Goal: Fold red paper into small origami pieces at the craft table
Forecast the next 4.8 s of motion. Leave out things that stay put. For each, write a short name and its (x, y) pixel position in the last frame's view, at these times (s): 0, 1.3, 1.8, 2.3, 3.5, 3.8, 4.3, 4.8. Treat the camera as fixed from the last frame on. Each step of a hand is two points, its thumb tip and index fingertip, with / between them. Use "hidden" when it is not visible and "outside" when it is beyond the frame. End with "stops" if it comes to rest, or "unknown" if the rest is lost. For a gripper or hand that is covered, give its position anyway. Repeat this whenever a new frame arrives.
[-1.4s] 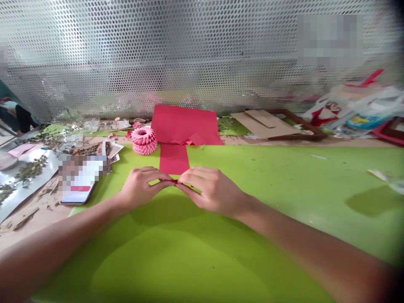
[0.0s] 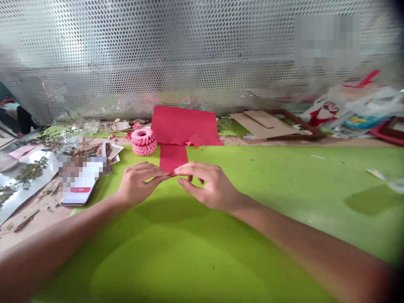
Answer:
small folded red paper piece: (172, 175) (175, 178) (175, 179) (172, 177) (174, 181) (172, 183) (176, 185) (176, 182)
left hand: (166, 175)/(169, 177) (172, 177)/(172, 177) (171, 176)/(171, 178) (170, 172)/(167, 175) (173, 182)/(168, 184) (171, 178)/(167, 182) (174, 190)/(174, 190) (178, 194)/(172, 176)

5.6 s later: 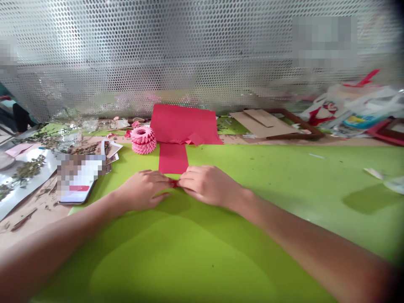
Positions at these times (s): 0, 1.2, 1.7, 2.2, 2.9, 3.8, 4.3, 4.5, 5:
small folded red paper piece: (174, 183) (177, 180) (177, 181) (178, 179) (174, 179) (171, 175) stops
left hand: (169, 193)/(175, 189) (169, 196)/(176, 192) (174, 198)/(176, 191) (174, 198)/(176, 190) (175, 191)/(178, 179) (175, 181)/(172, 169) (177, 183)/(174, 165) (177, 183)/(175, 165) (175, 185)/(172, 157)
right hand: (182, 187)/(179, 189) (178, 181)/(181, 178) (177, 180)/(181, 178) (177, 180)/(187, 175) (178, 185)/(179, 183) (174, 175)/(182, 181) (172, 177)/(180, 184) (173, 176)/(181, 183) (175, 172)/(180, 180)

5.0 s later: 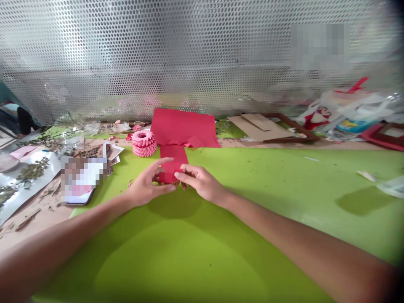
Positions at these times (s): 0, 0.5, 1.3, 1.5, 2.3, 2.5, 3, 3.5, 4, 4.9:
small folded red paper piece: (169, 177) (173, 180) (171, 175) (173, 178) (172, 180) (173, 183) (174, 187) (169, 186) (169, 189) (175, 178)
left hand: (174, 187)/(172, 159) (171, 183)/(171, 180) (173, 181)/(166, 188) (173, 182)/(166, 190) (166, 176)/(164, 183) (168, 181)/(165, 187) (169, 183)/(169, 189) (166, 178)/(163, 184) (169, 181)/(163, 188) (172, 178)/(169, 179)
right hand: (174, 174)/(179, 182) (173, 178)/(175, 185) (172, 179)/(170, 185) (172, 178)/(173, 184) (173, 179)/(178, 186) (171, 180)/(172, 179) (172, 179)/(174, 184) (171, 183)/(174, 188) (171, 186)/(175, 191) (180, 170)/(177, 174)

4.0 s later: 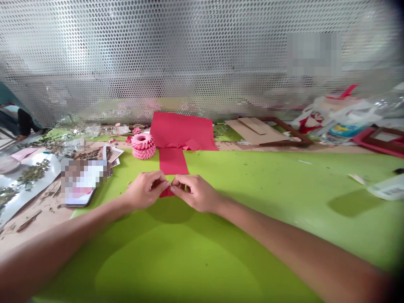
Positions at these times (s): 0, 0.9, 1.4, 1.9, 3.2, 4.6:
small folded red paper piece: (167, 191) (173, 180) (173, 186) (171, 180) (164, 183) (174, 177)
left hand: (167, 183)/(162, 190) (170, 180)/(167, 181) (170, 185)/(170, 175) (171, 181)/(169, 178) (162, 181)/(163, 182) (173, 180)/(168, 191)
right hand: (169, 188)/(173, 193) (178, 173)/(175, 176) (172, 183)/(173, 190) (173, 180)/(173, 187) (171, 196)/(168, 194) (169, 185)/(173, 177)

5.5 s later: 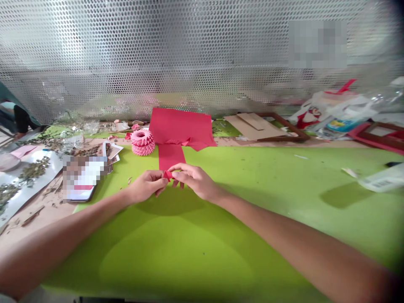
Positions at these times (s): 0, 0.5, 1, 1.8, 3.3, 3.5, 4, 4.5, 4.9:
small folded red paper piece: (168, 175) (166, 180) (166, 181) (168, 180) (169, 177) (168, 178) (171, 181) (170, 188) (169, 182)
left hand: (170, 180)/(162, 190) (170, 185)/(163, 193) (171, 188)/(164, 195) (166, 179)/(163, 184) (163, 176)/(158, 185) (165, 179)/(158, 186) (166, 177)/(169, 178) (170, 185)/(170, 176) (169, 177)/(163, 188)
right hand: (171, 175)/(169, 175) (169, 181)/(171, 188) (170, 180)/(173, 188) (170, 179)/(175, 187) (171, 174)/(170, 184) (171, 174)/(173, 185) (172, 174)/(172, 182) (171, 180)/(181, 190) (172, 176)/(176, 185)

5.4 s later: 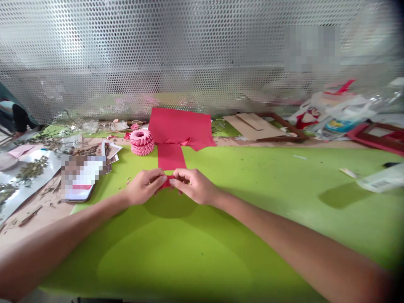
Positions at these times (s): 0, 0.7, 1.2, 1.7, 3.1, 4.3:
small folded red paper piece: (168, 181) (168, 183) (173, 179) (172, 177) (172, 179) (169, 171)
left hand: (168, 177)/(163, 188) (168, 181)/(165, 191) (166, 181)/(168, 180) (167, 178)/(165, 176) (172, 180)/(168, 189) (167, 173)/(163, 180)
right hand: (169, 181)/(175, 188) (166, 185)/(168, 194) (170, 177)/(174, 189) (170, 178)/(171, 185) (171, 184)/(178, 193) (170, 172)/(172, 173)

